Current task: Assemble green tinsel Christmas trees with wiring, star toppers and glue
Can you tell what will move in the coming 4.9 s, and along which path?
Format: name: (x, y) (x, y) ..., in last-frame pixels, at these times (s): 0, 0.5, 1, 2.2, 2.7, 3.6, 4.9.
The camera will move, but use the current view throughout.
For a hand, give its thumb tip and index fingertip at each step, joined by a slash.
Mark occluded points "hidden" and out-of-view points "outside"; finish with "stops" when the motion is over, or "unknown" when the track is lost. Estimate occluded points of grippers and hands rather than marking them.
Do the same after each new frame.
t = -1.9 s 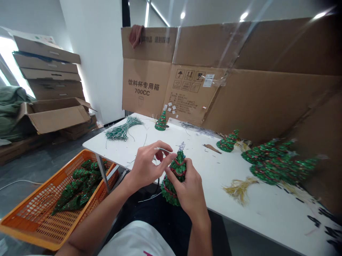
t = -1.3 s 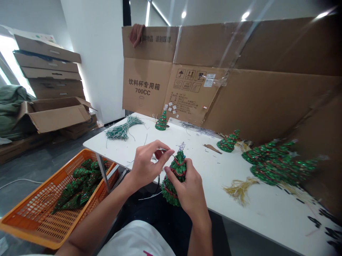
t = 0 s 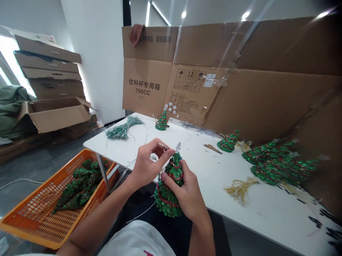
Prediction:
green tinsel tree with red garland: (170, 186) (170, 185) (169, 188) (170, 187) (192, 180) (207, 181) (206, 181)
thin pale green wire: (142, 213) (144, 211) (147, 212) (142, 214) (158, 196) (178, 185) (176, 187)
left hand: (174, 151)/(169, 154) (177, 154)/(174, 155) (178, 155)/(174, 159) (177, 153)/(175, 152) (176, 153)/(174, 153) (173, 186)/(174, 184) (176, 187)/(175, 186)
right hand: (163, 170)/(172, 174) (164, 168)/(169, 168) (164, 168)/(168, 164) (166, 165)/(168, 158) (196, 159)/(194, 160) (219, 162)/(213, 164) (219, 161)/(211, 163)

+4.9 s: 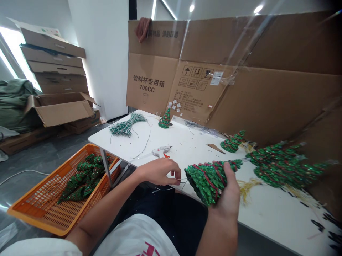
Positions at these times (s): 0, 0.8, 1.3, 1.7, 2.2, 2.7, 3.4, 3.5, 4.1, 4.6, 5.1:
green tinsel tree with red garland: (209, 179) (211, 180) (217, 185) (215, 184) (215, 183) (214, 183) (207, 179) (203, 180) (174, 196) (172, 190) (174, 189)
thin pale green wire: (179, 183) (182, 185) (182, 187) (193, 180) (205, 200) (207, 201) (175, 191) (174, 191) (151, 211) (156, 215) (158, 215)
left hand: (179, 183)/(178, 183) (182, 187)/(177, 191) (186, 180)/(180, 185) (193, 186)/(185, 191) (206, 216)/(194, 212) (209, 221)/(196, 214) (188, 169)/(178, 171) (190, 169)/(183, 169) (186, 158)/(187, 158) (173, 141)/(172, 141) (177, 146)/(174, 145)
right hand: (224, 161)/(215, 163) (227, 161)/(217, 164) (236, 165)/(222, 166) (229, 165)/(221, 168) (224, 167)/(219, 169) (223, 166)/(218, 167) (221, 162)/(213, 162) (210, 163)/(209, 161) (169, 170)/(169, 158) (172, 162)/(169, 167) (175, 162)/(170, 166)

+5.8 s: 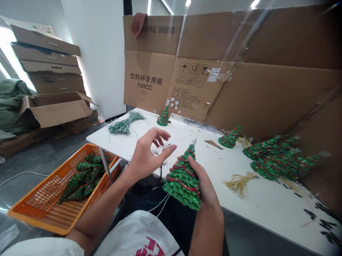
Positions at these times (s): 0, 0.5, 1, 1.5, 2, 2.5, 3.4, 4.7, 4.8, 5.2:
green tinsel tree with red garland: (184, 180) (203, 177) (206, 177) (210, 177) (216, 177) (219, 178) (214, 176) (215, 180) stops
thin pale green wire: (160, 204) (179, 186) (181, 185) (186, 186) (189, 187) (195, 175) (193, 180) (188, 177) hidden hidden
left hand: (176, 147)/(171, 141) (174, 196)/(176, 189) (181, 193)/(179, 184) (183, 192)/(180, 191) (183, 195)/(190, 197) (203, 176)/(195, 189) (195, 181)/(192, 190) (204, 185)/(198, 187) (203, 185)/(197, 188) (205, 189)/(204, 187)
right hand: (187, 155)/(179, 158) (215, 155)/(204, 158) (222, 156)/(209, 160) (230, 158)/(217, 161) (244, 163)/(232, 162) (252, 167)/(238, 165) (248, 165)/(230, 163) (264, 183)/(237, 171) stops

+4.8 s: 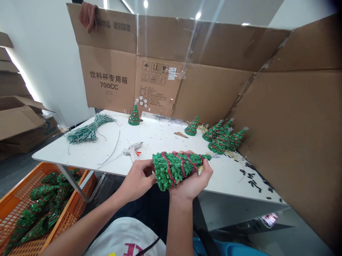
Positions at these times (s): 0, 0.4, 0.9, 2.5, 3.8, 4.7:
green tinsel tree with red garland: (175, 168) (174, 168) (175, 168) (173, 165) (73, 133) (79, 132)
white hot glue gun: (133, 151) (133, 151) (133, 151) (133, 151) (133, 150) (143, 156)
thin pale green wire: hidden hidden hidden (148, 205) outside (28, 115)
left hand: (166, 175)/(162, 178) (168, 178)/(167, 176) (169, 178)/(165, 179) (148, 155)/(156, 168) (33, 134)/(33, 157) (27, 123)/(43, 136)
right hand: (206, 160)/(190, 155) (207, 159)/(189, 156) (207, 161)/(190, 156) (205, 162)/(187, 154) (134, 156)/(137, 149) (132, 161)/(130, 155)

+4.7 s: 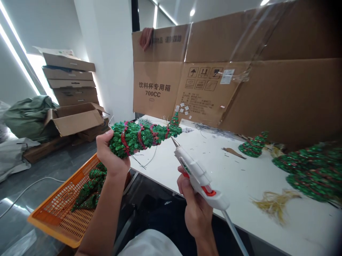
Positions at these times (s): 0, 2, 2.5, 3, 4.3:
white hot glue gun: (197, 176) (198, 172) (198, 170) (190, 169) (177, 175)
thin pale green wire: (110, 121) (107, 123) hidden hidden (105, 130)
right hand: (183, 178)/(179, 169) (185, 175)/(178, 166) (194, 168)/(191, 161) (199, 177)/(183, 161) (187, 179)/(172, 164)

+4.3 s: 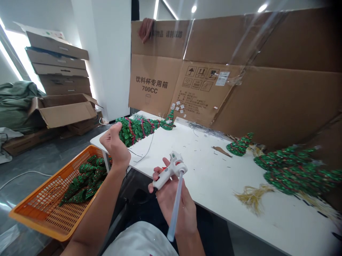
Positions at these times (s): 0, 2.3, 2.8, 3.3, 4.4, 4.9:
green tinsel tree with red garland: (134, 130) (137, 130) (135, 129) (126, 127) stops
white hot glue gun: (172, 169) (177, 177) (174, 165) (182, 164) (186, 165) (185, 165)
thin pale green wire: (102, 122) (111, 123) (107, 123) (97, 122) stops
left hand: (117, 124)/(116, 138) (120, 121)/(118, 133) (118, 123)/(116, 134) (108, 120)/(105, 132) stops
right hand: (181, 173)/(167, 159) (192, 199)/(173, 177) (190, 162)/(167, 166) (201, 162)/(183, 160) (208, 168)/(196, 158) (203, 165)/(200, 157)

